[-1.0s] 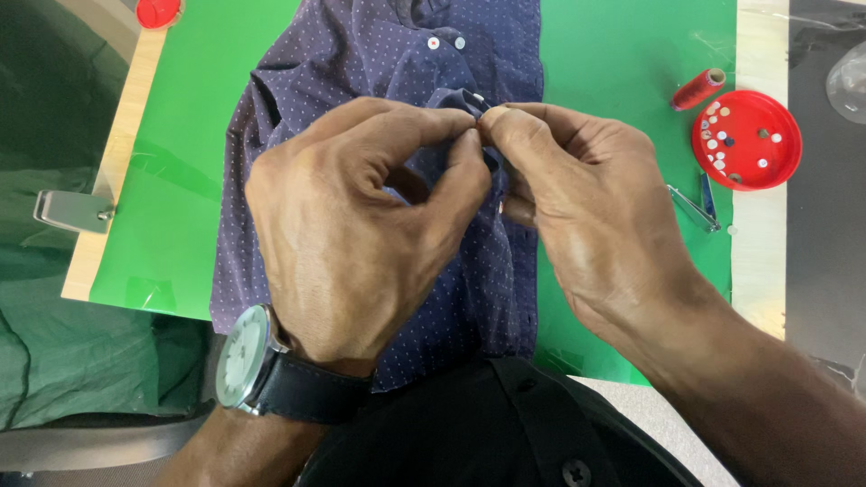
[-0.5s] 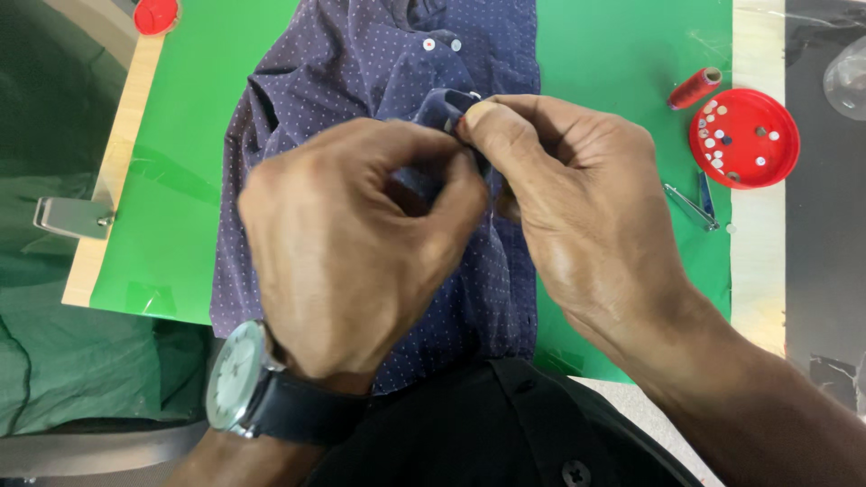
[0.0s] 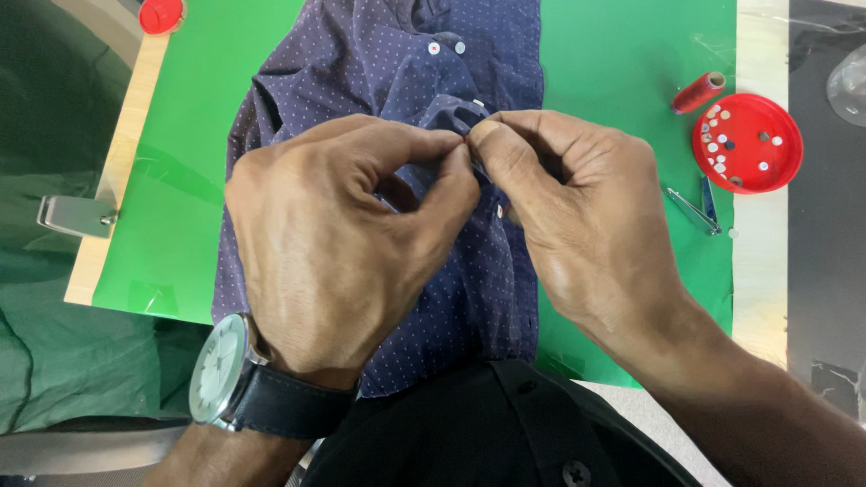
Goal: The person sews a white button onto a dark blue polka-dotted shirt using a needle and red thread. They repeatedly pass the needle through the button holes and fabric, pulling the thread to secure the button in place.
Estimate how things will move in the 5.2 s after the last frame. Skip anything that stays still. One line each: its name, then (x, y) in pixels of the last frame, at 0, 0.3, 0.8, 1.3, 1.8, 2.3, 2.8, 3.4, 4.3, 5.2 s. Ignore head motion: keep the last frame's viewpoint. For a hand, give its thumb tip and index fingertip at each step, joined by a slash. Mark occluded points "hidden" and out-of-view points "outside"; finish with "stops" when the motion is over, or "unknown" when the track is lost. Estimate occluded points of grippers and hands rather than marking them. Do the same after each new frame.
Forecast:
strand of red thread: (463, 134) (463, 136) (463, 141) (460, 138) (457, 148) (459, 160) (452, 167) (443, 175) hidden hidden
left hand: (464, 148)/(449, 134) (471, 165)/(452, 155) (471, 143)/(446, 146) (456, 143)/(431, 148) (457, 160)/(435, 161) (449, 170)/(438, 172) (420, 166)/(404, 180) (424, 196)/(422, 202) (441, 184)/(436, 207) (461, 191)/(451, 184)
right hand: (485, 133)/(461, 136) (483, 144)/(465, 140) (498, 145)/(467, 148) (510, 134)/(477, 156) (489, 136)/(465, 146) (487, 151)/(464, 154) (469, 166)/(451, 168) (467, 182)/(454, 176) (482, 178)/(440, 150) (490, 181)/(477, 188)

